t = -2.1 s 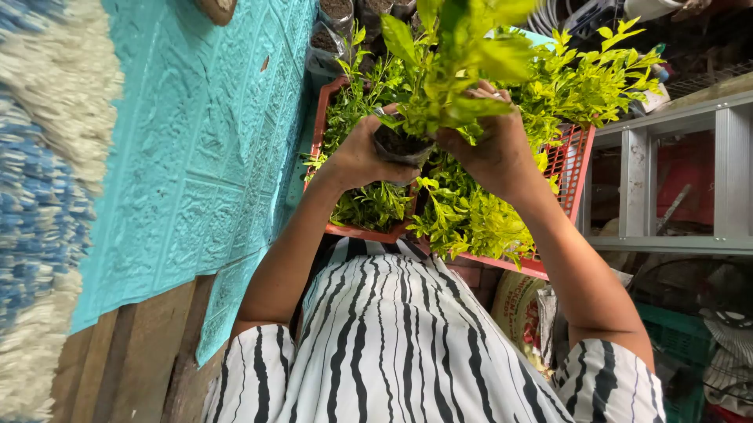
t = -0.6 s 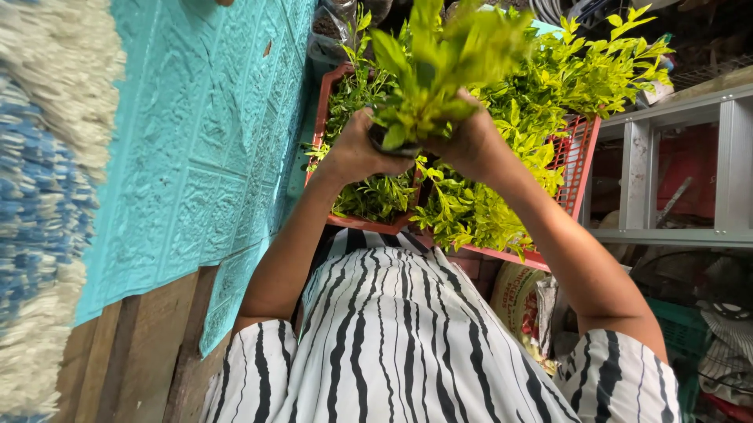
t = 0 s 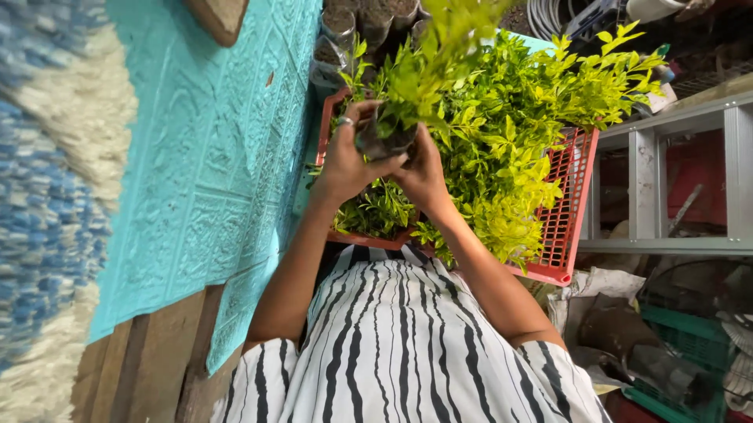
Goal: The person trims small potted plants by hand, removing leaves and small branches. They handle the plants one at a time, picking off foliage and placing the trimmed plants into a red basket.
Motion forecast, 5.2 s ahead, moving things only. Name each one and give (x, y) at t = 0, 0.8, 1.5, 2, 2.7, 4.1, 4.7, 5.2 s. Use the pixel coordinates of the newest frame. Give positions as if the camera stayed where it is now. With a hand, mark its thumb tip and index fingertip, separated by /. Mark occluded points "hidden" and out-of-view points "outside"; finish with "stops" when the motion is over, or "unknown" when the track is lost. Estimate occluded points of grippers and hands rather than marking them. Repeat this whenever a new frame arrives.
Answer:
leafy plant in small black nursery bag: (402, 100) (348, 138) (320, 144) (326, 154) (331, 164) (344, 151) (348, 148) (351, 146)
bunch of yellow-green leafy cuttings: hidden (491, 82) (404, 70) (423, 36) (381, 61) hidden hidden hidden
bunch of dark green cuttings: hidden hidden hidden hidden hidden hidden (399, 97) (402, 115)
left hand: (405, 160)/(382, 104) (368, 202)/(362, 160) (352, 203)/(340, 169) (357, 213)/(344, 173) (357, 222)/(346, 181) (370, 211)/(357, 169) (373, 212)/(364, 175) (372, 211)/(367, 180)
right hand: (377, 161)/(395, 119) (480, 75)/(477, 62) (406, 111)/(399, 106) (477, 34)/(453, 29) (401, 77)/(374, 67) (434, 147)/(429, 147) (384, 147)/(385, 140) (431, 155)/(411, 130)

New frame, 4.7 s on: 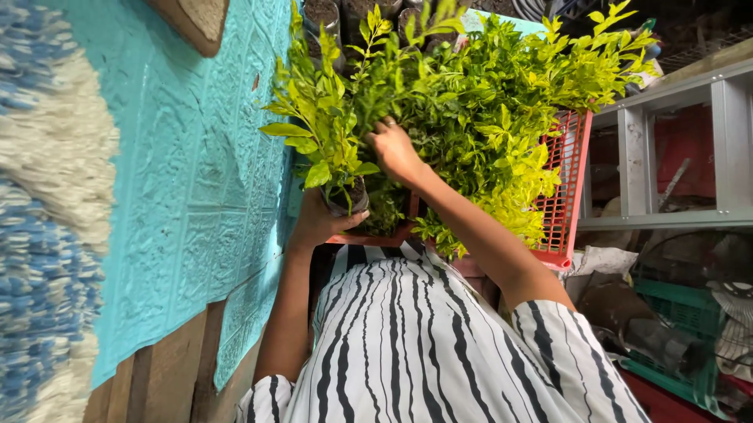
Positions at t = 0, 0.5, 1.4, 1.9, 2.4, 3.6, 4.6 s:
leafy plant in small black nursery bag: (334, 153) (337, 150) (327, 160) (315, 163) (300, 164) (316, 152) (345, 136)
bunch of dark green cuttings: (382, 94) (387, 112) (406, 80) (383, 107) (380, 116) hidden hidden
left hand: (365, 215)/(353, 178) (365, 215)/(357, 183) (358, 220)/(344, 180) (349, 222)/(332, 184) (338, 222)/(312, 179) (354, 214)/(344, 177) (371, 209)/(368, 165)
right hand: (372, 146)/(372, 138) (419, 150)/(397, 127) (432, 101)/(430, 76) (420, 104)/(416, 81) (449, 90)/(450, 84) (407, 166)/(404, 155) (406, 138)/(414, 143)

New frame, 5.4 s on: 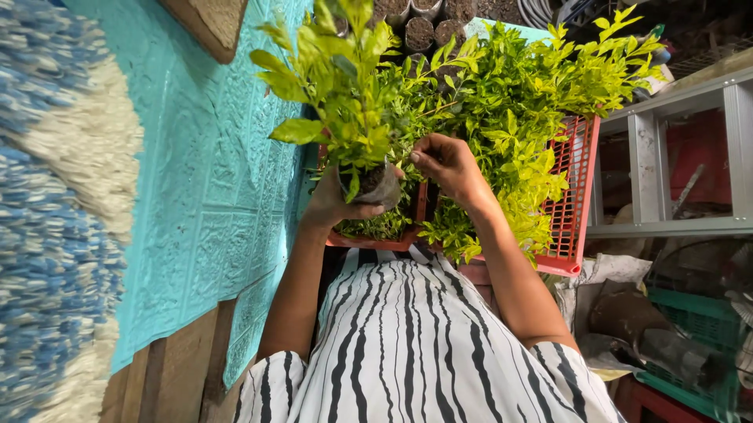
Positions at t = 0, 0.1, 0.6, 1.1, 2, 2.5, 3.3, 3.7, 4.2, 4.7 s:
leafy plant in small black nursery bag: (356, 133) (336, 126) (344, 135) (363, 114) (383, 122) (383, 122) (386, 122) (382, 124) (376, 127) (327, 119)
short green leafy sprig: hidden (403, 151) (391, 136) (458, 104) (414, 132) (405, 141) (399, 137) (397, 137) (386, 145) hidden
left hand: (381, 215)/(383, 160) (370, 208)/(372, 135) (366, 218)/(371, 155) (391, 192)/(386, 159) (398, 194)/(399, 154) (399, 193)/(397, 153) (402, 195)/(397, 148) (397, 191)/(391, 144) (391, 196)/(380, 148) (358, 187)/(342, 138)
right hand: (410, 158)/(412, 162) (418, 156)/(420, 161) (407, 138)/(407, 131) (440, 128)/(440, 122) (401, 149)/(400, 136) (398, 162)/(395, 148) (400, 161)/(421, 150) (395, 161)/(411, 149) (390, 168)/(397, 157) (388, 136)/(382, 127)

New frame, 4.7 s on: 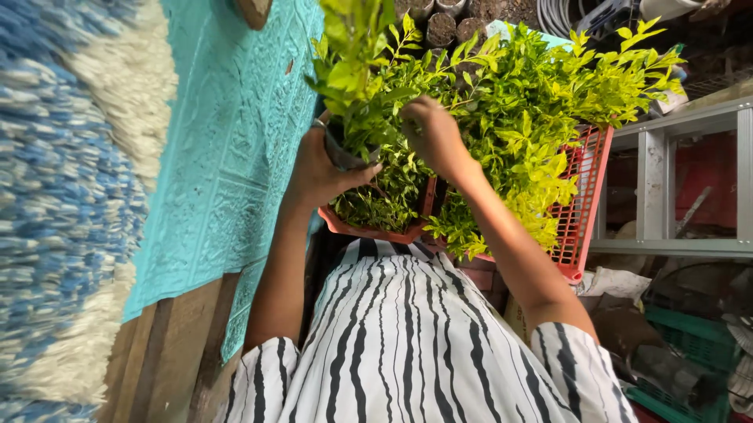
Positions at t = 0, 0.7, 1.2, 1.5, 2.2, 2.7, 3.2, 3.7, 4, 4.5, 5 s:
leafy plant in small black nursery bag: (352, 100) (334, 114) (358, 118) (357, 117) (391, 139) (370, 142) (348, 158) (354, 143) (382, 128) (386, 125) (390, 104)
dark green leafy branch: hidden (407, 129) (419, 143) (423, 133) (431, 125) (419, 137) hidden hidden hidden hidden hidden
long green stem cutting: hidden hidden hidden hidden hidden hidden hidden (421, 93) (431, 99) (469, 80) (528, 59)
left hand: (377, 172)/(364, 120) (362, 186)/(352, 155) (383, 185)/(376, 148) (381, 185)/(374, 149) (392, 218)/(396, 187) (368, 224)/(387, 167) (341, 250)/(355, 212) (357, 225)/(370, 181) (377, 210)/(393, 164) (384, 206)/(405, 143) (404, 179)/(400, 156)
right hand: (406, 125)/(401, 115) (421, 142)/(418, 129) (433, 133)/(428, 115) (454, 122)/(454, 107) (448, 110)/(452, 96) (433, 122)/(436, 104) (457, 111)/(457, 100) (447, 115)/(437, 103) (415, 134)/(412, 138) (456, 110)/(456, 105) (467, 113)/(469, 103)

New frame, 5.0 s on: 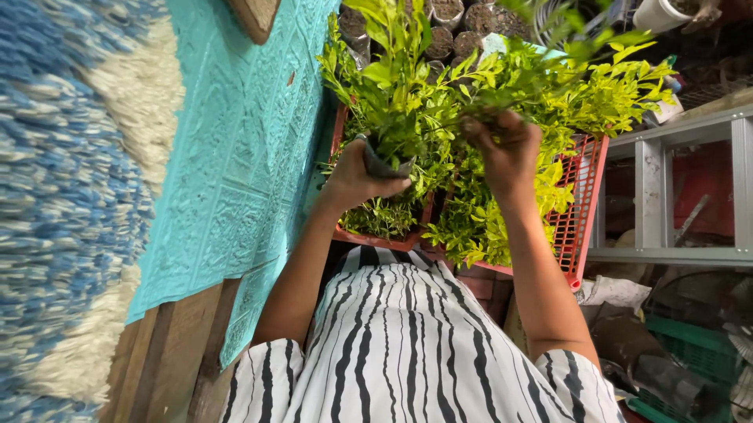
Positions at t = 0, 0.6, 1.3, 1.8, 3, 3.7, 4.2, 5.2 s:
leafy plant in small black nursery bag: (393, 115) (418, 112) (426, 111) (429, 107) (420, 108) (417, 106) (386, 106) (347, 121)
long green stem cutting: (529, 73) (500, 76) (483, 75) (468, 71) (445, 81) (439, 82) hidden hidden
left hand: (406, 189)/(402, 165) (425, 161)/(398, 119) (428, 159)/(405, 119) (433, 164)/(408, 122) (428, 163)/(404, 130) (425, 159)/(404, 123) (394, 152)/(368, 112) (377, 169)/(364, 151)
right hand: (469, 124)/(471, 115) (446, 130)/(448, 120) (445, 125)/(444, 114) (432, 137)/(442, 131) (418, 145)/(431, 140) (417, 146)/(427, 133) (433, 150)/(429, 128) (425, 150)/(427, 152)

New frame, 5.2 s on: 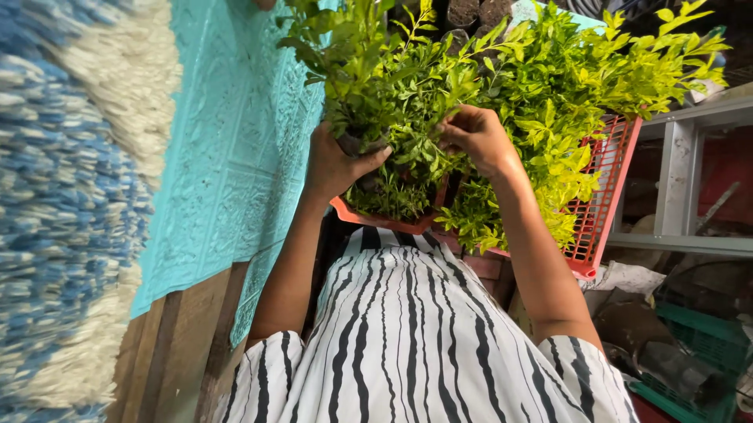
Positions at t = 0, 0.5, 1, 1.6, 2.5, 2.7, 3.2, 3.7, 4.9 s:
leafy plant in small black nursery bag: (358, 100) (399, 114) (370, 101) (370, 109) (408, 125) (401, 124) (395, 122) (398, 121) (405, 55)
thin green leafy sprig: (433, 127) (489, 94) (477, 87) hidden hidden hidden hidden hidden hidden
left hand: (388, 151)/(375, 132) (411, 189)/(412, 141) (394, 173)/(392, 115) (394, 181)/(387, 138) (403, 202)/(416, 157) (395, 206)/(412, 156) (386, 203)/(400, 155) (386, 199)/(395, 153) (421, 147)/(419, 120)
right hand: (439, 131)/(440, 133) (493, 105)/(492, 100) (465, 104)/(464, 105) (418, 135)/(434, 132) (439, 156)/(432, 145) (466, 122)/(461, 111) (474, 98)/(474, 93) (436, 159)/(425, 144) (509, 118)/(513, 99)

